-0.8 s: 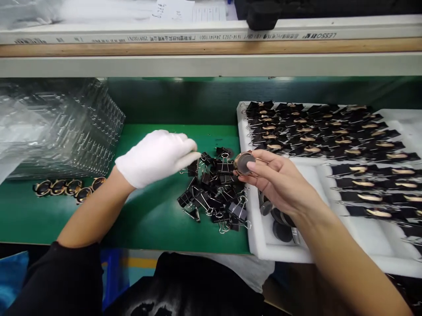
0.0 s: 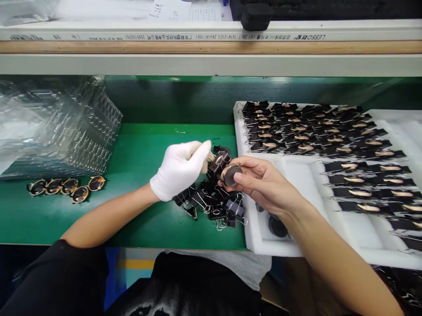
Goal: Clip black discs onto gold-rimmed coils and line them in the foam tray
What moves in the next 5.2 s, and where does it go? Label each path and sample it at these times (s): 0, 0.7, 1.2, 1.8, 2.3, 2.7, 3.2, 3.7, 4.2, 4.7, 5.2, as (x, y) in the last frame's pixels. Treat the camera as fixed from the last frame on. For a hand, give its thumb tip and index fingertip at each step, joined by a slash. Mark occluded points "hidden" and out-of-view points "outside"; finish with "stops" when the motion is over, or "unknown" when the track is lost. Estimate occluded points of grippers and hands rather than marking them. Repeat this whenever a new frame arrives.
gold-rimmed coil: (231, 175) (229, 184) (239, 165) (187, 132) (185, 142) (179, 144) (180, 144) (203, 116) (203, 132) (189, 133) (182, 146)
black disc: (233, 176) (230, 185) (241, 165) (187, 131) (185, 141) (179, 143) (180, 144) (203, 115) (203, 131) (189, 132) (182, 145)
black binder clip: (220, 162) (217, 168) (172, 142) (172, 147) (173, 146) (174, 146) (174, 145) (197, 108) (207, 121) (198, 131) (189, 146)
left hand: (211, 142)/(202, 168) (214, 176)/(188, 178) (174, 134)/(157, 152) (168, 114)/(162, 122) (160, 116)/(157, 122) (160, 118)/(158, 123) (161, 119)/(161, 120) (195, 165)/(187, 162) (168, 144)/(167, 146) (175, 114)/(171, 119) (167, 123)/(164, 116)
right hand: (233, 175)/(230, 169) (227, 189)/(226, 180) (235, 166)/(231, 155) (183, 130)/(181, 129) (179, 144)/(184, 138) (174, 145)/(178, 139) (178, 145)/(178, 140) (207, 117)/(203, 111) (201, 131)/(203, 127) (188, 129)/(189, 122) (183, 143)/(185, 139)

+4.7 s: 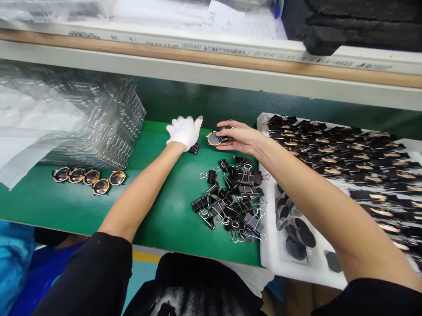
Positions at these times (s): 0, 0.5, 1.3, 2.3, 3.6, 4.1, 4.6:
gold-rimmed coil: (214, 139) (203, 149) (206, 142) outside hidden hidden hidden
black disc: (214, 138) (203, 149) (206, 140) outside hidden hidden hidden
black binder clip: (224, 138) (211, 151) (213, 146) hidden hidden hidden hidden
black binder clip: (194, 148) (195, 148) (199, 138) (397, 255) hidden hidden hidden
gold-rimmed coil: (117, 178) (117, 178) (117, 178) (117, 178) (117, 178) (132, 182) (184, 170)
gold-rimmed coil: (101, 187) (101, 187) (101, 187) (101, 187) (101, 187) (117, 196) (171, 176)
gold-rimmed coil: (92, 176) (92, 176) (92, 176) hidden hidden (117, 181) (133, 172)
left hand: (201, 117)/(194, 120) (190, 124)/(187, 117) (181, 107)/(197, 119) (229, 167)/(242, 166) (112, 197)/(95, 180) (125, 197)/(111, 172) (185, 182)/(177, 155)
right hand: (214, 134)/(216, 127) (205, 147)/(208, 144) (207, 142)/(205, 140) outside/(420, 257) unknown

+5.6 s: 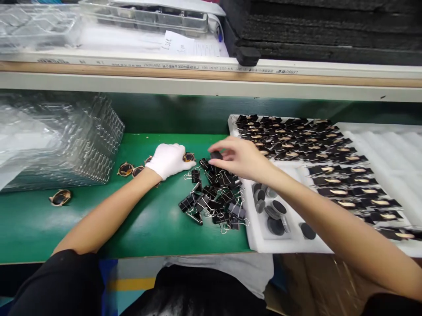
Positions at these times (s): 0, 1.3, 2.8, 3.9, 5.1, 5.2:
gold-rimmed coil: (189, 158) (188, 157) (192, 151) (195, 154) (194, 150) (197, 140)
black disc: (216, 156) (196, 161) (194, 148) (195, 153) (194, 148) (197, 139)
black binder clip: hidden hidden hidden (182, 158) (189, 150) (192, 138)
left hand: (195, 163)/(179, 156) (191, 163)/(188, 153) (186, 158)/(190, 151) (183, 128)/(177, 134) (183, 129)/(181, 142) (194, 156)/(183, 167)
right hand: (210, 162)/(208, 154) (196, 159)/(196, 163) (191, 161)/(187, 150) (197, 161)/(195, 151) (193, 157)/(191, 148) (195, 149)/(197, 135)

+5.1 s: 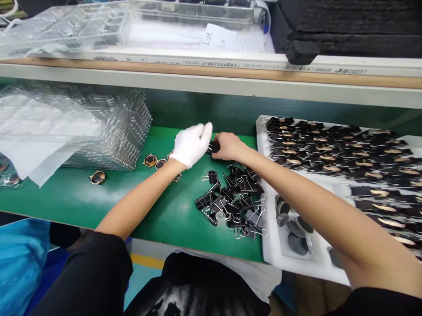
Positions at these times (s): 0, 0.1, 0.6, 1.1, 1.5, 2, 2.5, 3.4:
gold-rimmed coil: (216, 147) (220, 138) (215, 149) (219, 150) (213, 155) stops
black disc: (216, 146) (220, 137) (215, 148) (219, 149) (213, 154) stops
black binder clip: (211, 147) (215, 136) hidden hidden hidden (219, 156) (218, 156) hidden
black binder clip: hidden (213, 176) (202, 156) stops
left hand: (209, 127)/(204, 139) (217, 155)/(203, 164) (200, 139)/(194, 145) (201, 126)/(193, 131) stops
right hand: (214, 155)/(213, 146) (216, 147)/(221, 133) (215, 145)/(213, 135) (219, 155)/(218, 150) (211, 161)/(214, 153) (213, 163)/(212, 159) (210, 161)/(212, 161) (209, 163)/(210, 155)

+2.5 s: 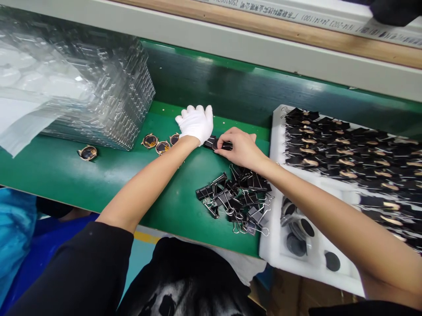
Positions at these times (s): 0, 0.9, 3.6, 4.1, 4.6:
gold-rimmed coil: (177, 162) (177, 162) (177, 162) (177, 162) (187, 162)
left hand: (208, 107)/(201, 113) (209, 107)/(201, 113) (186, 172)/(196, 156) (162, 170)/(159, 151) (190, 174)/(185, 158)
right hand: (216, 150)/(219, 150) (214, 152)/(218, 143) (328, 225)/(318, 205) unknown

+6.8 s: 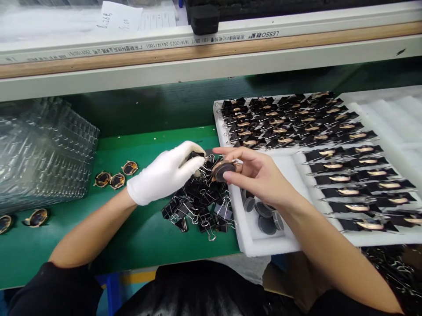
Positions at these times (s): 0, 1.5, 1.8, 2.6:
gold-rimmed coil: (224, 170) (222, 187) (223, 173) (224, 174)
black disc: (226, 172) (221, 189) (226, 174) (225, 177)
black binder clip: hidden (207, 173) (210, 169) (218, 159)
left hand: (203, 160)/(206, 159) (212, 192)/(189, 191) (194, 160)/(183, 175) (206, 163)/(192, 178)
right hand: (223, 175)/(226, 165) (218, 195)/(226, 182) (224, 177)/(233, 169) (226, 183)/(225, 171)

